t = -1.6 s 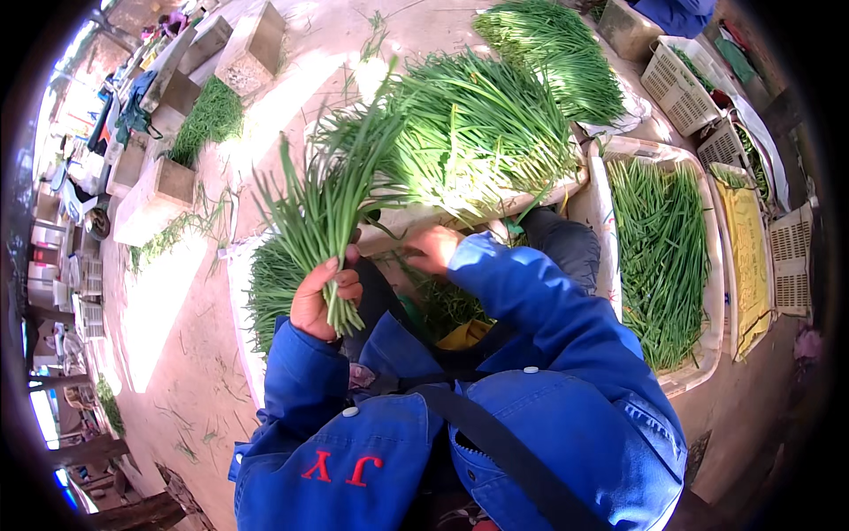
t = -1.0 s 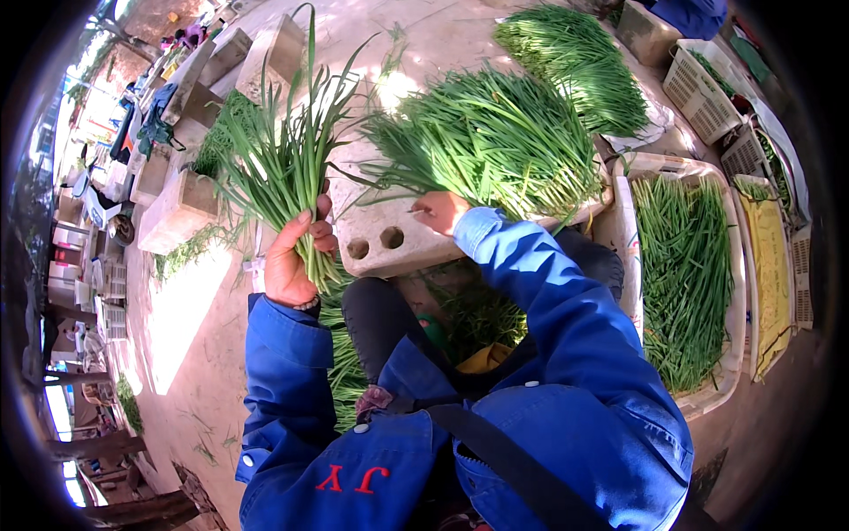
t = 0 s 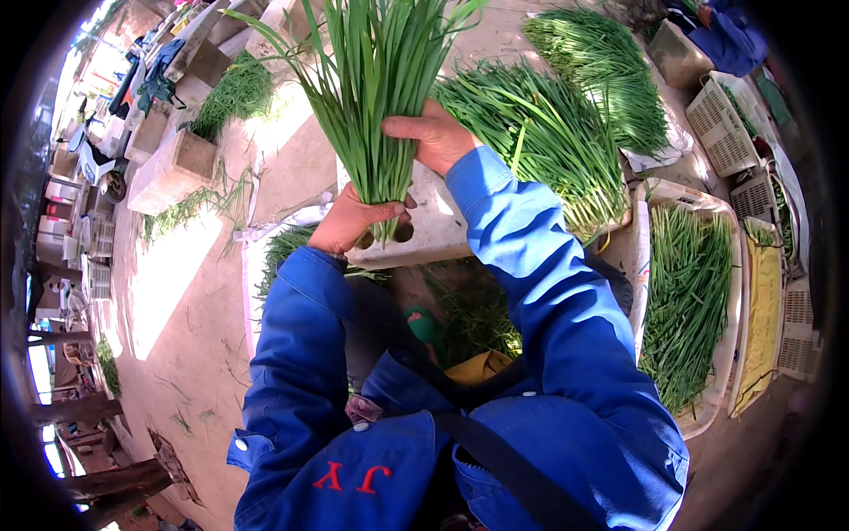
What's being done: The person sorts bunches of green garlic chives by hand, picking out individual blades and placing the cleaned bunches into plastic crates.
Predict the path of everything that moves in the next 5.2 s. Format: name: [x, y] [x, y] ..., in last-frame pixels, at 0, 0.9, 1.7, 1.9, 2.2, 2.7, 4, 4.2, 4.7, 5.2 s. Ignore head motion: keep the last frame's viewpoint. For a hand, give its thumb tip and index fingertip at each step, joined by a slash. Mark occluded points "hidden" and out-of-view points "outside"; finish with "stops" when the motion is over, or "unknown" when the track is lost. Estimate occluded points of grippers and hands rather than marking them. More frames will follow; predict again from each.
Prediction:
bunch of green garlic chives: [375, 113] [342, 114] [419, 196] [445, 211] [442, 214] [451, 210] [467, 223] [451, 221] [471, 217] [477, 220]
left hand: [403, 208]/[405, 184] [398, 176]/[391, 143] [389, 195]/[422, 183] [434, 258]/[467, 243] [449, 278]/[482, 252] [456, 291]/[475, 241] [459, 312]/[473, 292] [452, 303]/[474, 277] [470, 295]/[475, 281] [473, 301]/[474, 290]
right hand: [386, 121]/[367, 98] [360, 132]/[367, 108] [435, 278]/[428, 263] [442, 281]/[440, 269] [437, 319]/[434, 304] [516, 294]/[511, 285] [523, 198]/[525, 195] [531, 205]/[532, 208] [609, 225]/[588, 228] [534, 167]/[530, 154]

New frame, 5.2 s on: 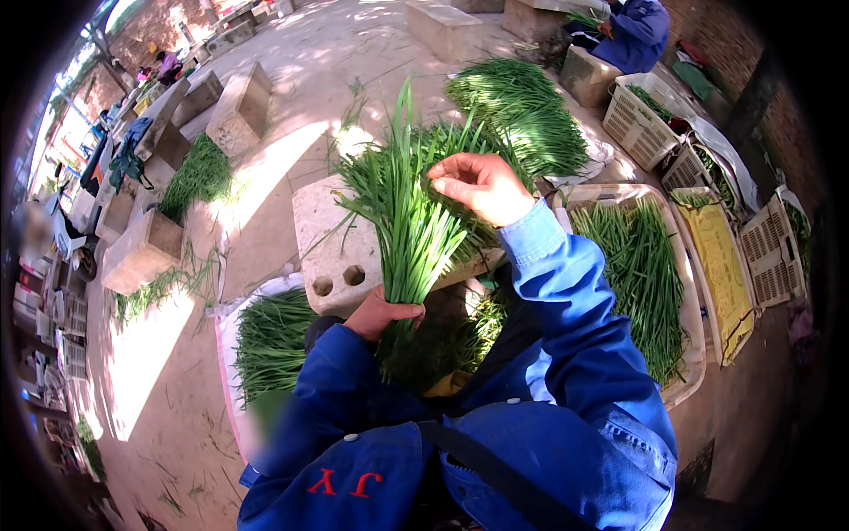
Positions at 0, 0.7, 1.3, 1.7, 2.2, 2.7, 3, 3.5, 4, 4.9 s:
left hand: [420, 311]/[420, 304] [426, 303]/[424, 297] [421, 303]/[421, 297] [416, 308]/[417, 298] [419, 320]/[422, 308] [422, 321]/[425, 307] [422, 319]/[424, 310] [419, 317]/[423, 306] [397, 319]/[419, 286] [404, 328]/[425, 303]
right hand: [436, 186]/[435, 180] [470, 193]/[468, 183] [439, 149]/[432, 155] [484, 290]/[491, 293] [445, 195]/[449, 188] [443, 173]/[440, 167] [478, 142]/[471, 144] [523, 145]/[506, 171] [489, 304]/[478, 296] [438, 212]/[432, 196]

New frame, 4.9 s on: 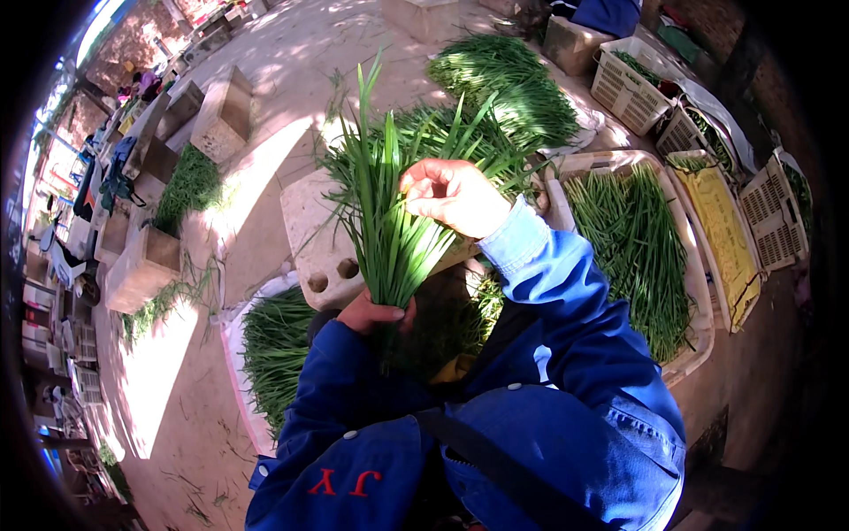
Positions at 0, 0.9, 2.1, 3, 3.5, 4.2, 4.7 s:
bunch of green garlic chives: [394, 243] [379, 230] [368, 224] [371, 221] [365, 223] [370, 189] [339, 234]
left hand: [399, 318]/[419, 290] [378, 313]/[386, 295] [371, 304]/[378, 287] [371, 309]/[380, 293] [364, 311]/[376, 287] [348, 270]/[347, 238] [295, 274]/[298, 231]
right hand: [420, 197]/[413, 181] [446, 154]/[440, 137] [462, 191]/[458, 182] [462, 164]/[465, 161] [525, 142]/[518, 147] [493, 223]/[485, 231] [453, 302]/[456, 301]

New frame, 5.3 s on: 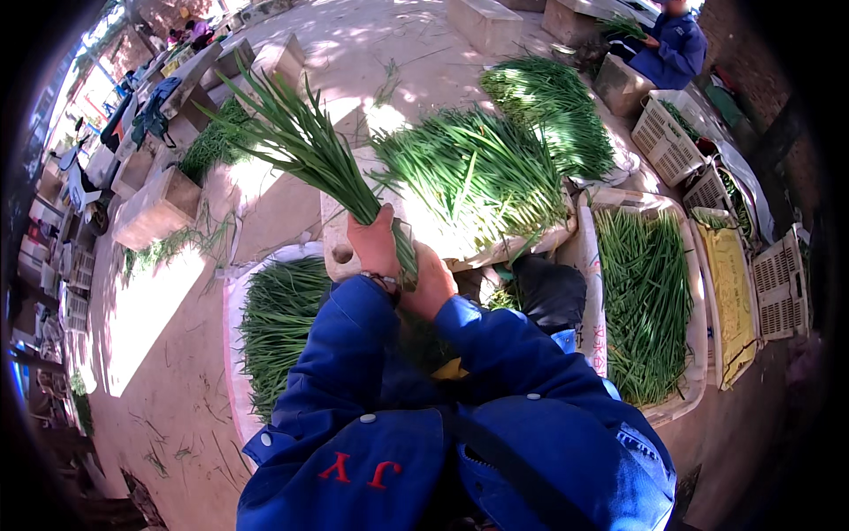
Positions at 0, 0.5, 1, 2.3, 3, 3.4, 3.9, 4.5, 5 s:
bunch of green garlic chives: [338, 179] [426, 229] [407, 239] [432, 227] [431, 224] [433, 227] [423, 221] [436, 219] [441, 215]
left hand: [383, 206]/[376, 204] [390, 251]/[399, 258] [414, 276]/[440, 262] [438, 289]/[445, 276] [438, 288]/[441, 277] [437, 294]/[443, 283] [424, 293]/[433, 280] [427, 296]/[433, 284] [433, 296]/[440, 284]
right hand: [394, 284]/[418, 242] [433, 275]/[423, 282] [422, 328]/[408, 318] [470, 194]/[471, 188] [478, 179]/[472, 172] [463, 193]/[462, 180] [502, 258]/[491, 254] [505, 91]/[497, 96] [484, 96]/[485, 104]

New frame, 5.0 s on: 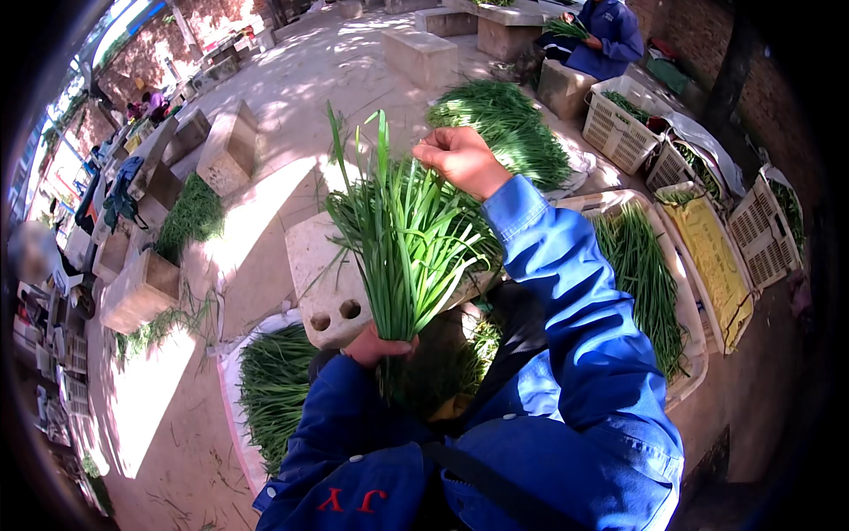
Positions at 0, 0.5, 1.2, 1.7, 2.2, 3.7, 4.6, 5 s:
bunch of green garlic chives: [401, 272] [400, 274] [402, 276] [401, 278] [401, 277] [382, 273] [390, 273] [393, 274]
right hand: [416, 151]/[420, 158] [434, 140]/[435, 139] [480, 117]/[479, 142] [423, 223]/[425, 220] [428, 212]/[426, 214] [421, 205]/[423, 191] [447, 174]/[448, 177] [439, 190]/[448, 198]

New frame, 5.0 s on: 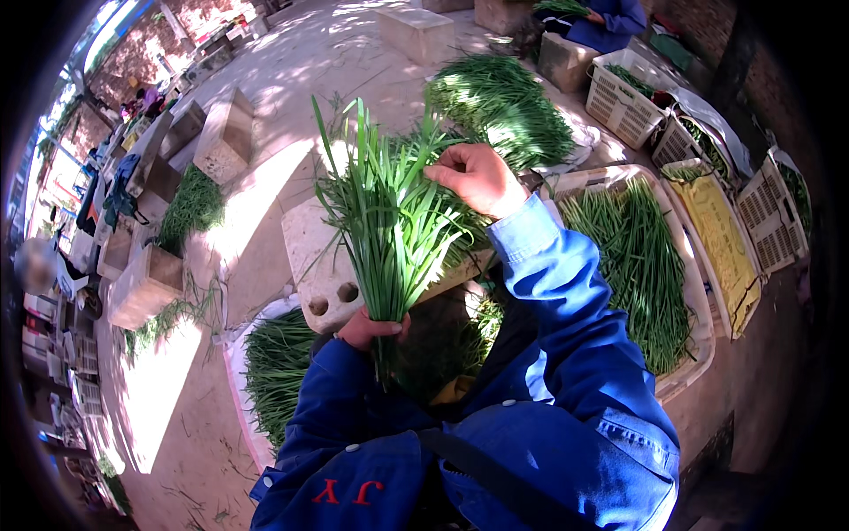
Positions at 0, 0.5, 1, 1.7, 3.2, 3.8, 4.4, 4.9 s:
bunch of green garlic chives: [387, 256] [375, 255] [376, 254] [376, 256] [375, 250] [334, 237] [347, 244] [351, 240]
left hand: [398, 328]/[403, 323] [390, 324]/[398, 311] [391, 326]/[399, 318] [386, 330]/[402, 301] [396, 314]/[401, 304] [342, 317]/[343, 297] [350, 325]/[352, 303] [354, 322]/[358, 307]
right hand: [430, 168]/[440, 176] [491, 220]/[504, 240] [465, 210]/[464, 215] [473, 202]/[470, 210] [424, 303]/[428, 296] [489, 191]/[485, 182] [488, 141]/[484, 157] [479, 177]/[483, 191]

